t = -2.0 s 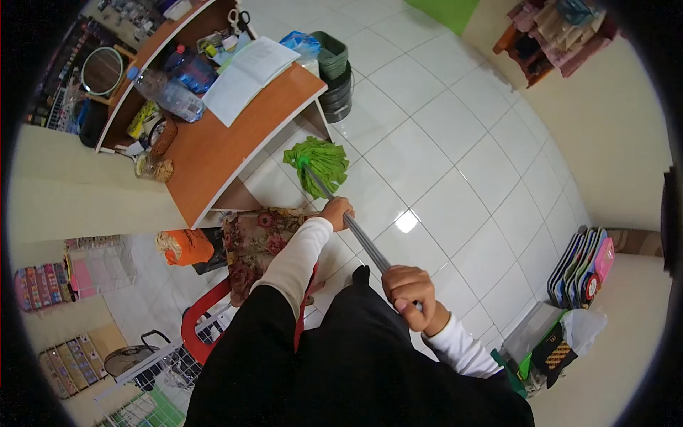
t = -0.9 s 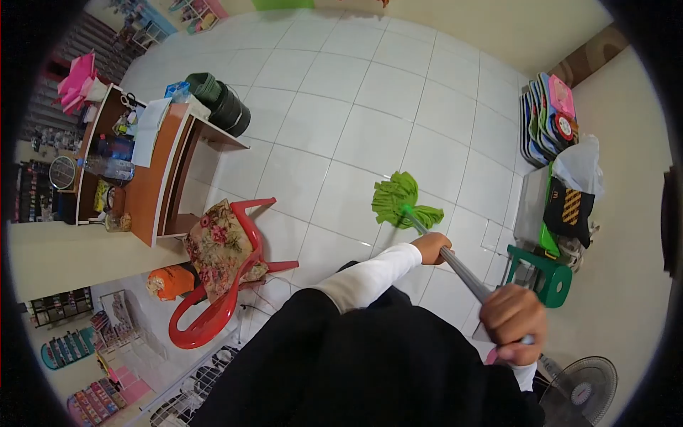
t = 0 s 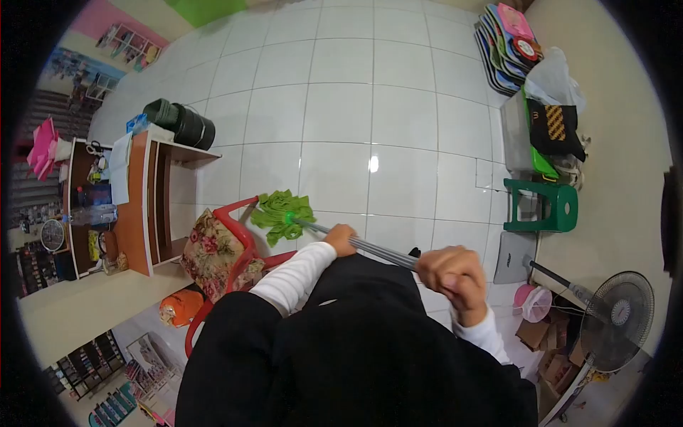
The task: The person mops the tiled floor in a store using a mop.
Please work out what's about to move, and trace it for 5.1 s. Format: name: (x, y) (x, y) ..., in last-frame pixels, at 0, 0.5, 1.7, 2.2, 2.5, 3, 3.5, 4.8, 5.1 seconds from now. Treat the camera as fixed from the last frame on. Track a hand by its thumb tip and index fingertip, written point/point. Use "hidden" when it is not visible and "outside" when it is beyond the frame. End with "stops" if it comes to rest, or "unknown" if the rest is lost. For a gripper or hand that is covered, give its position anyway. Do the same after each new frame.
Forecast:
green string mop with gray handle: (290, 219) (519, 211) (505, 268) (570, 292) (567, 282) (503, 253) (443, 201) (424, 181) (368, 161)
left hand: (356, 245)/(351, 243) (511, 248)/(501, 246) (464, 281)/(462, 277) (533, 307)/(529, 303) (544, 309)/(538, 305) (478, 268)/(469, 268) (442, 231)/(434, 231) (428, 213)/(420, 218) (394, 201)/(385, 203)
right hand: (448, 283)/(453, 290) (549, 331)/(559, 325) (548, 368)/(545, 369) (569, 373)/(568, 373) (590, 377)/(587, 374) (570, 349)/(569, 340) (548, 289)/(548, 288) (548, 280)/(548, 267) (497, 256)/(498, 253)

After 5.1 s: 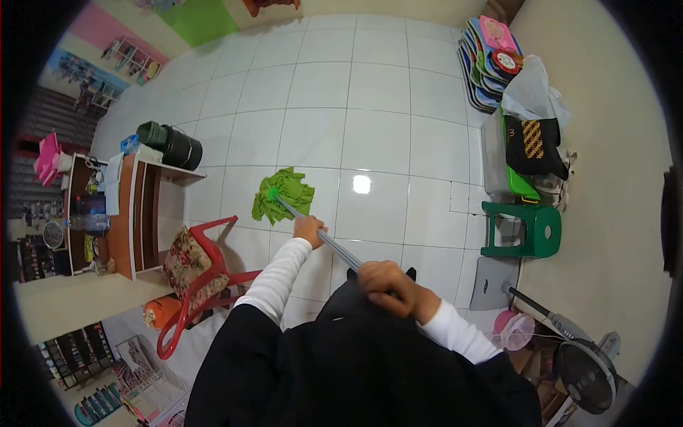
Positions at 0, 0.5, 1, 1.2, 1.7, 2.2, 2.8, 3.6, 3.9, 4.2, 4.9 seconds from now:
green string mop with gray handle: (277, 196) (475, 187) (499, 189) (434, 195) (258, 218) (422, 267) (503, 292) (282, 295) (360, 335) (478, 352) (454, 377)
left hand: (327, 230)/(319, 232) (492, 238)/(482, 237) (511, 237)/(501, 234) (467, 237)/(455, 236) (303, 240)/(296, 242) (454, 293)/(442, 291) (505, 318)/(495, 315) (319, 304)/(312, 302) (401, 333)/(391, 331) (477, 362)/(468, 359) (463, 371)/(452, 370)
right hand: (372, 298)/(377, 294) (554, 300)/(562, 294) (596, 286)/(598, 274) (589, 286)/(584, 275) (338, 289)/(347, 286) (518, 394)/(527, 387) (548, 409)/(557, 397) (363, 397)/(373, 389) outside outside outside

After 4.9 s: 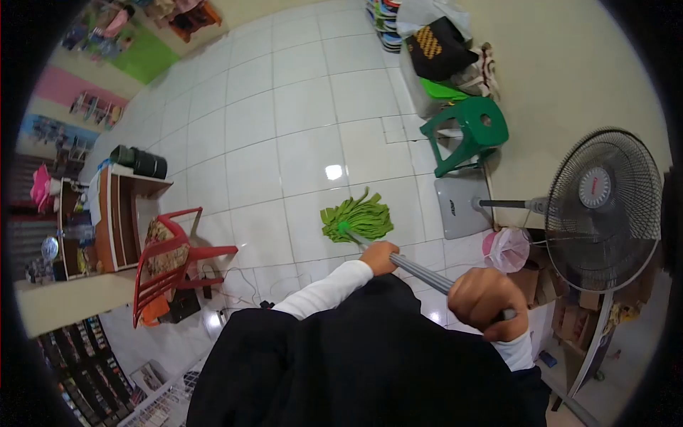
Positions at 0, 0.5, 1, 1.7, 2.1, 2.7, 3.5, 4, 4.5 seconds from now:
green string mop with gray handle: (348, 227) (252, 275) (272, 287) (470, 273) (402, 307) (280, 331) (465, 349) (448, 364) (342, 378)
left hand: (405, 258)/(391, 260) (307, 282)/(299, 287) (334, 291)/(329, 289) (479, 290)/(470, 289) (435, 310)/(424, 311) (314, 325)/(309, 326) (481, 340)/(473, 340) (468, 351)/(459, 352) (363, 358)/(355, 360)
right hand: (487, 340)/(482, 327) (315, 347)/(326, 331) (387, 351)/(395, 343) (515, 395)/(524, 387) outside/(494, 412) (350, 412)/(357, 403) outside outside outside

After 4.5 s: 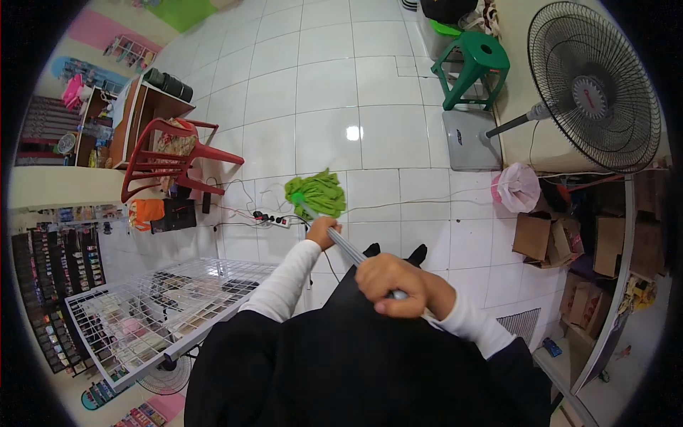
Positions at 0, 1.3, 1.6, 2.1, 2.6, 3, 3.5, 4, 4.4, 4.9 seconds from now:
green string mop with gray handle: (302, 199) (547, 210) (544, 211) (432, 216) (372, 231) (529, 349) (560, 296) (572, 264) (579, 248) (580, 253)
left hand: (341, 228)/(331, 231) (527, 245)/(520, 244) (526, 247)/(518, 243) (440, 250)/(431, 251) (405, 244)/(390, 245) (528, 384)/(532, 376) (536, 319)/(529, 314) (538, 297)/(534, 293) (540, 285)/(537, 282) (540, 285)/(537, 281)
right hand: (382, 309)/(395, 295) (561, 332)/(565, 329) (553, 336)/(560, 329) (517, 363)/(521, 349) (490, 364)/(489, 355) unknown

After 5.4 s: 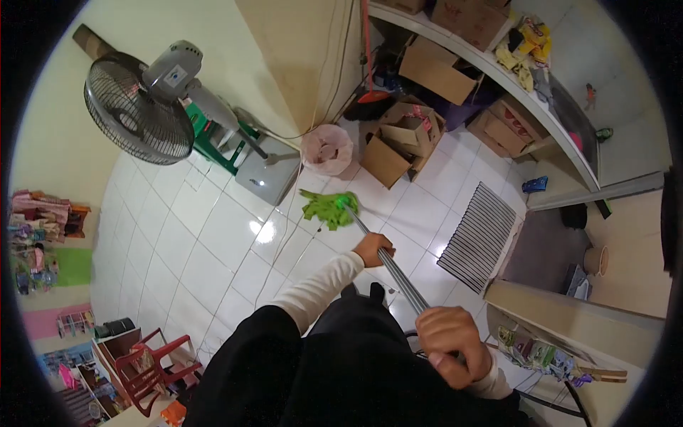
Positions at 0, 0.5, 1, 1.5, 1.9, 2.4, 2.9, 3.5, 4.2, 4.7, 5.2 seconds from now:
green string mop with gray handle: (341, 204) (361, 185) (375, 170) (413, 190) (452, 168) (529, 183) (533, 116) (556, 120) (581, 153) (597, 182) (606, 203)
left hand: (393, 253)/(383, 255) (396, 238)/(385, 237) (395, 227)/(389, 224) (428, 237)/(420, 236) (452, 222)/(449, 222) (514, 228)/(509, 227) (515, 163)/(512, 160) (540, 172)/(538, 168) (558, 196)/(558, 190) (572, 224)/(572, 219) (579, 234)/(579, 230)
right hand: (434, 356)/(450, 350) (426, 338)/(436, 334) (422, 320)/(434, 316) (492, 319)/(501, 314) (542, 278)/(542, 280) (598, 267)/(599, 266) (565, 177)/(569, 178) (608, 162)/(608, 165) (616, 197)/(617, 199) (627, 229)/(626, 231) (626, 244)/(625, 246)

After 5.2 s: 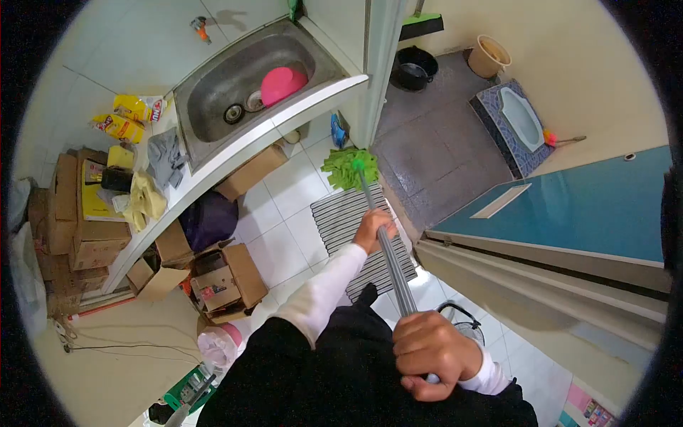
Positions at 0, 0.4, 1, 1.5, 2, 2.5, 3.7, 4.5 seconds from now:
green string mop with gray handle: (357, 167) (315, 178) (324, 111) (332, 103) (338, 110) (349, 111) (304, 131) (271, 224)
left hand: (391, 227)/(382, 231) (361, 232)/(354, 234) (350, 171)/(340, 172) (351, 169)/(348, 166) (350, 183)/(345, 180) (348, 166)/(346, 165) (348, 197)/(337, 196) (324, 255)/(314, 255)
right hand: (407, 379)/(422, 367) (407, 363)/(426, 350) (374, 232)/(382, 239) (392, 191)/(394, 212) (400, 247)/(392, 255) (386, 223)/(387, 233) (387, 248)/(395, 253) (375, 345)/(384, 345)

